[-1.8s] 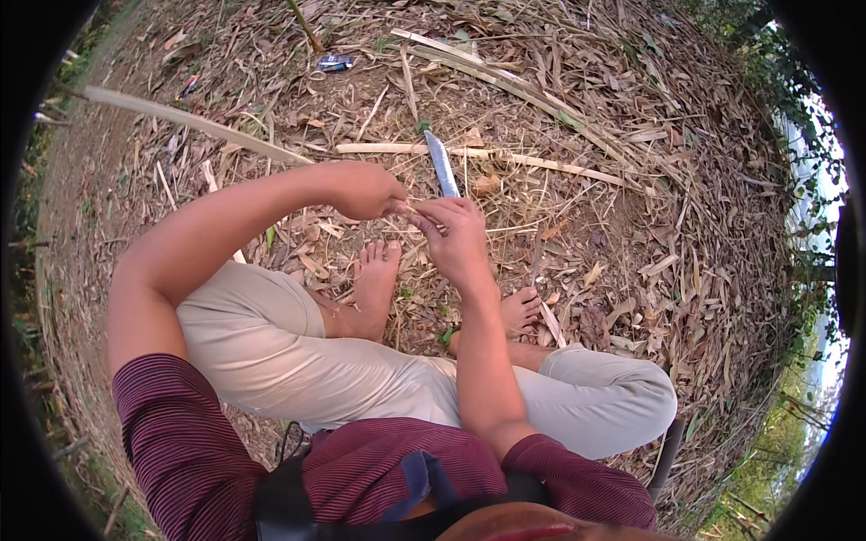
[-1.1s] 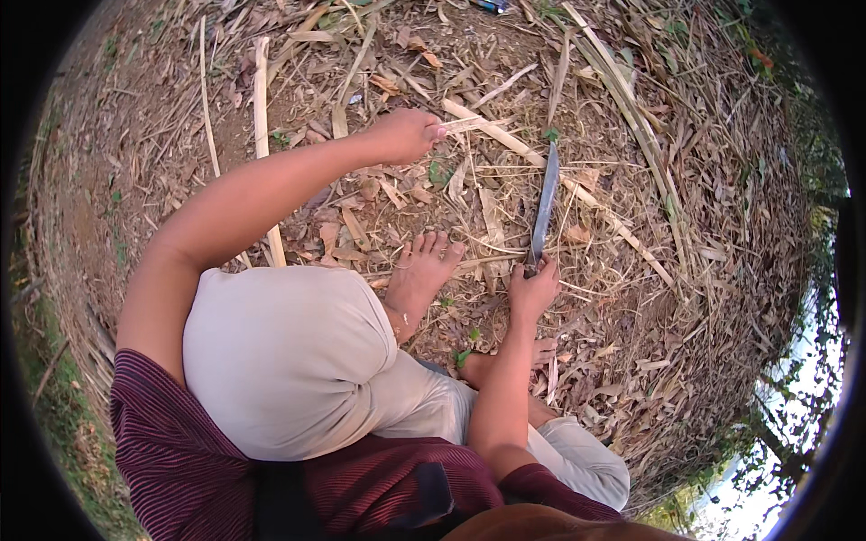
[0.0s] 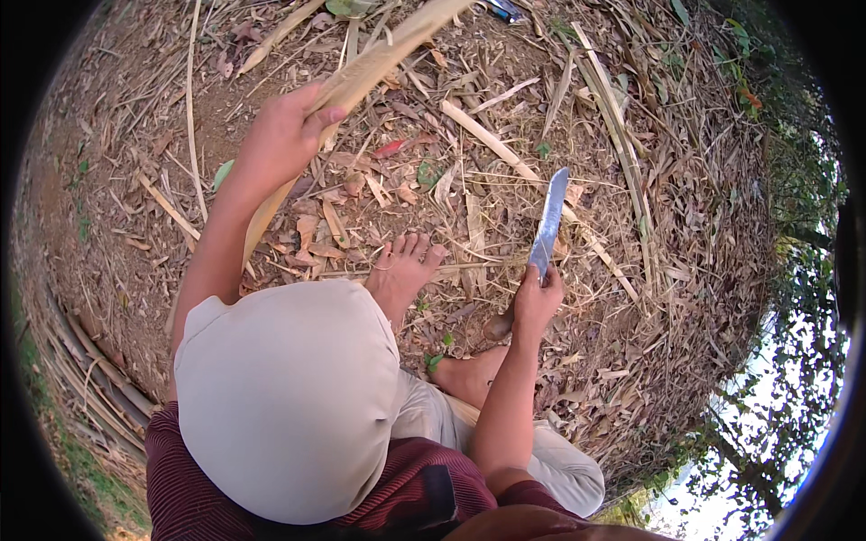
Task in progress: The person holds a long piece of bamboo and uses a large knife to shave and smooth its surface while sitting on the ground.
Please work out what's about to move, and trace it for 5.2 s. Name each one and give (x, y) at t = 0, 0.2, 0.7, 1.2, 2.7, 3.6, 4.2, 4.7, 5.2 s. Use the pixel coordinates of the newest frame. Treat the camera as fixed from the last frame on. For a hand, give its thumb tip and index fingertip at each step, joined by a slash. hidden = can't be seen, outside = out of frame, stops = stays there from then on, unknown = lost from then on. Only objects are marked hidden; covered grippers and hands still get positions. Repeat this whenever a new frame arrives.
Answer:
large knife: (544, 243) (558, 255) (563, 303) (537, 229) (523, 218) (534, 210) (536, 228) (547, 244) (554, 256)
thick split bamboo length: (329, 105) (404, 139) (449, 121) (445, 119) (460, 104) (466, 100) (481, 96) (604, 332) (604, 332)
flat bamboo strip: hidden hidden (413, 124) (408, 104) (399, 115) (392, 110) (398, 111) (399, 172) (522, 133)
left hand: (336, 112)/(325, 110) (448, 146)/(439, 136) (502, 156)/(506, 134) (494, 136)/(507, 119) (448, 131)/(451, 122) (445, 133)/(448, 124) (423, 127)/(431, 118) (402, 178)/(397, 162) (479, 167)/(454, 203)
right hand: (535, 265)/(537, 267) (545, 273)/(546, 273) (548, 310)/(554, 310) (519, 265)/(540, 255) (504, 254)/(507, 267) (518, 248)/(518, 260) (520, 256)/(509, 269) (530, 275)/(539, 278) (530, 281)/(546, 276)

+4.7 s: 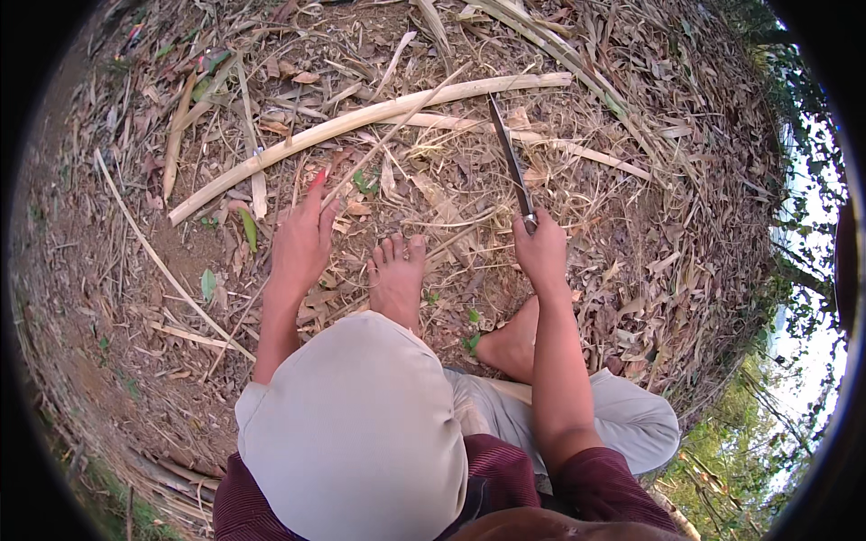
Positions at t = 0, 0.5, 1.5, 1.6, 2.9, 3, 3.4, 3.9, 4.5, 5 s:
large knife: (516, 176) (526, 186) (643, 396) (643, 396) (643, 396) (643, 396) (643, 396) (643, 396) (516, 203) (554, 210)
flat bamboo strip: (329, 199) (318, 129) (639, 24) (647, 25) hidden (793, 459) (790, 390) hidden hidden hidden
left hand: (332, 203)/(324, 191) (294, 198)/(327, 227) unknown
right hand: (516, 216)/(529, 213) (521, 220)/(537, 206) (536, 222)/(521, 219) (539, 223)/(524, 220) unknown

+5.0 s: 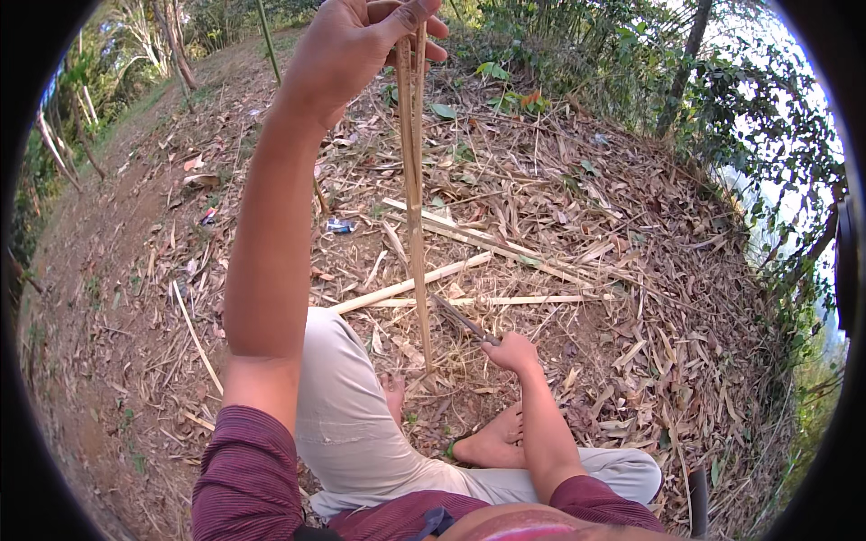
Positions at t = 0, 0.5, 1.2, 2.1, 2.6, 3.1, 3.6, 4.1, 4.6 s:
large knife: (476, 330) (559, 225) (519, 202) (510, 215) (509, 216) (520, 192) (509, 154) (520, 201) (475, 227)
flat bamboo strip: (414, 203) (432, 201) (419, 193) (418, 194) (423, 194) (439, 190) (470, 196) (494, 205) (462, 230)
left hand: outside/(427, 2) (439, 29)/(441, 36) (422, 22)/(420, 25) (422, 33)/(410, 33) (436, 39)/(417, 35) (479, 47)/(466, 40) (521, 57)/(502, 52) (500, 48)/(499, 65) (500, 116)/(476, 125)
right hand: (484, 355)/(500, 348) (569, 292)/(579, 272) (547, 319)/(556, 282) (531, 316)/(541, 284) (529, 312)/(538, 284) (544, 271)/(545, 252) (512, 191)/(533, 207) (513, 232)/(537, 245) (504, 265)/(519, 270)

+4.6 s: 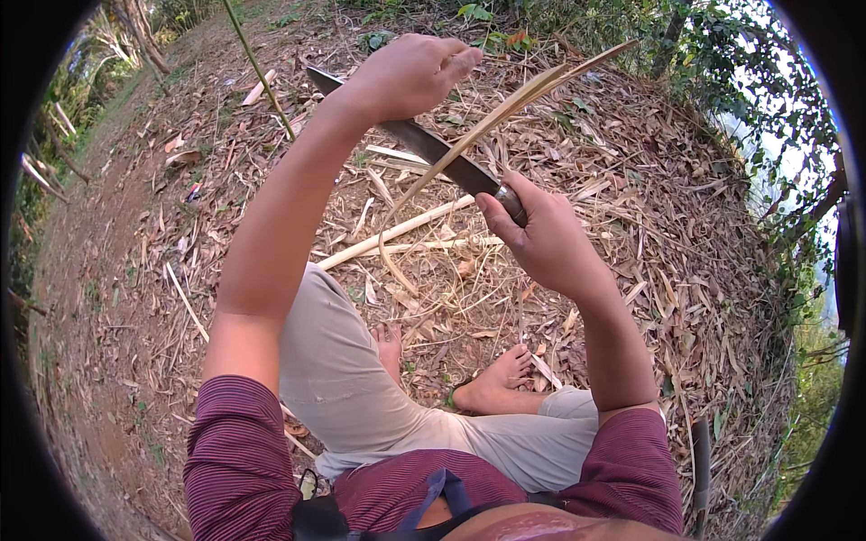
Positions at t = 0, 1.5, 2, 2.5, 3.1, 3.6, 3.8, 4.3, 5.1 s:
large knife: (440, 156) (442, 140) (433, 155) (433, 154) (431, 184) (418, 219) (420, 250) (411, 254) (425, 269)
flat bamboo strip: (440, 165) (418, 159) (415, 161) (407, 164) (399, 183) (401, 186) (398, 184) (381, 192) (385, 196)
narrow bamboo sliver: hidden hidden hidden hidden hidden (391, 112) (411, 141) (391, 161) (433, 181)
left hand: (472, 44)/(447, 55) (408, 50)/(403, 44) (421, 10)/(413, 21) outside outside/(384, 0) outside outside outside outside
right hand: (485, 199)/(503, 204) (460, 181)/(489, 196) (451, 197)/(484, 206) (429, 192)/(463, 205) (426, 197)/(432, 232) (417, 258)/(438, 269) (425, 274)/(440, 286) (418, 291)/(435, 299) (430, 292)/(438, 309)

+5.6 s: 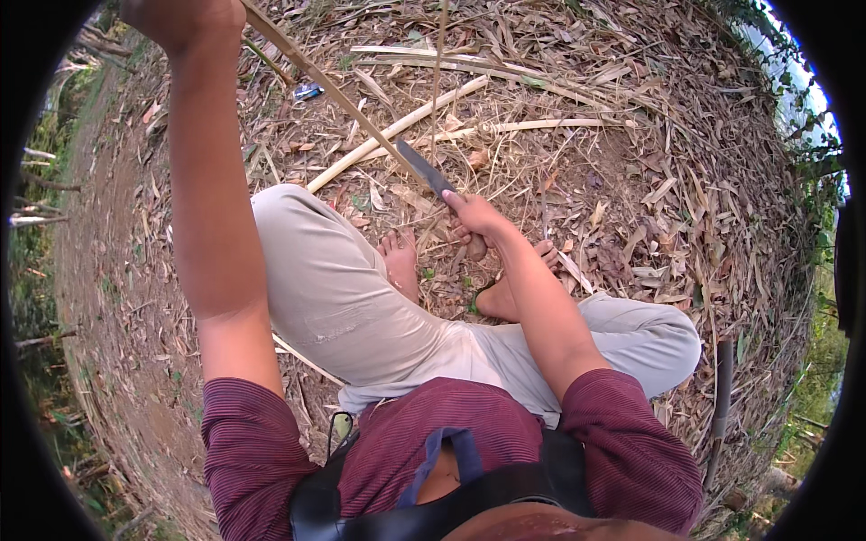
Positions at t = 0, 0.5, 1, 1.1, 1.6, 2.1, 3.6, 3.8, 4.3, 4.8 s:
large knife: (436, 180) (440, 197) (444, 186) (452, 179) (535, 198) (534, 198) (531, 204) (550, 163) (594, 109) (425, 219)
flat bamboo strip: (332, 89) (251, 158) (226, 184) (246, 172) (330, 178) (356, 219) (261, 87) (193, 40) (433, 73) (459, 200)
narrow bamboo sliver: (438, 68) (495, 70) (517, 135) (517, 135) (517, 135) (517, 135) (517, 135) (517, 135) (517, 135) hidden
right hand: (441, 204)/(454, 212) (452, 221)/(468, 226) (456, 209)/(468, 215) (462, 201)/(475, 208) (523, 210)/(523, 228) (519, 215)/(526, 227) (507, 206)/(505, 208) (520, 170)/(521, 169) (555, 144)/(558, 139) (483, 261)/(481, 234)

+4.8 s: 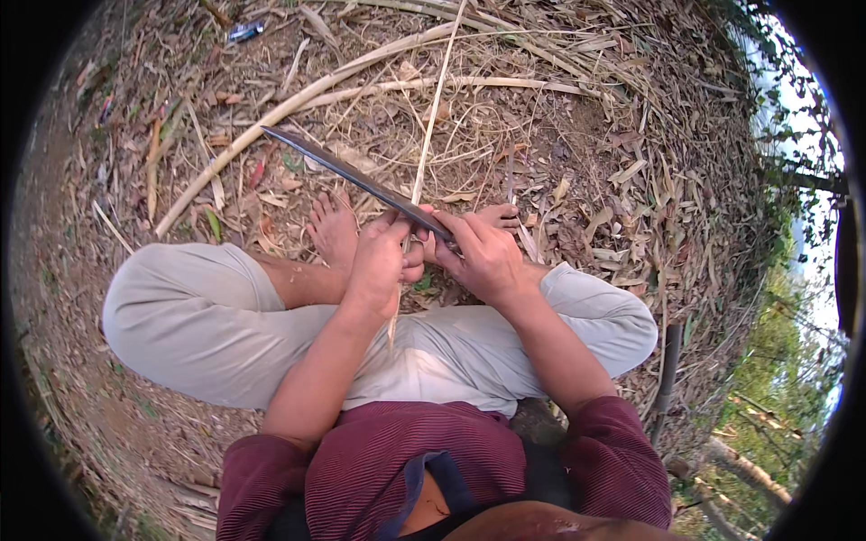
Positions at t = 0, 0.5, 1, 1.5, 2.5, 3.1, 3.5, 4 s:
large knife: (376, 189) (378, 198) (366, 238) (392, 179) (471, 117) (550, 102) (520, 86) (548, 117)
flat bamboo strip: (421, 169) (415, 182) (420, 190) (422, 170) (424, 161) (439, 186) (428, 158) (460, 180)
left hand: (410, 214)/(429, 209) (407, 221)/(417, 235) (409, 230)/(417, 218) (407, 221)/(417, 231) (370, 261)/(382, 253) (323, 358)/(338, 345) (331, 327)/(348, 320) (375, 263)/(378, 256)
right hand: (442, 243)/(444, 214) (435, 234)/(448, 214) (435, 245)/(439, 227) (449, 211)/(458, 210) (492, 157)/(497, 162) (537, 140)/(534, 154) (491, 117)/(472, 131) (512, 131)/(487, 134)

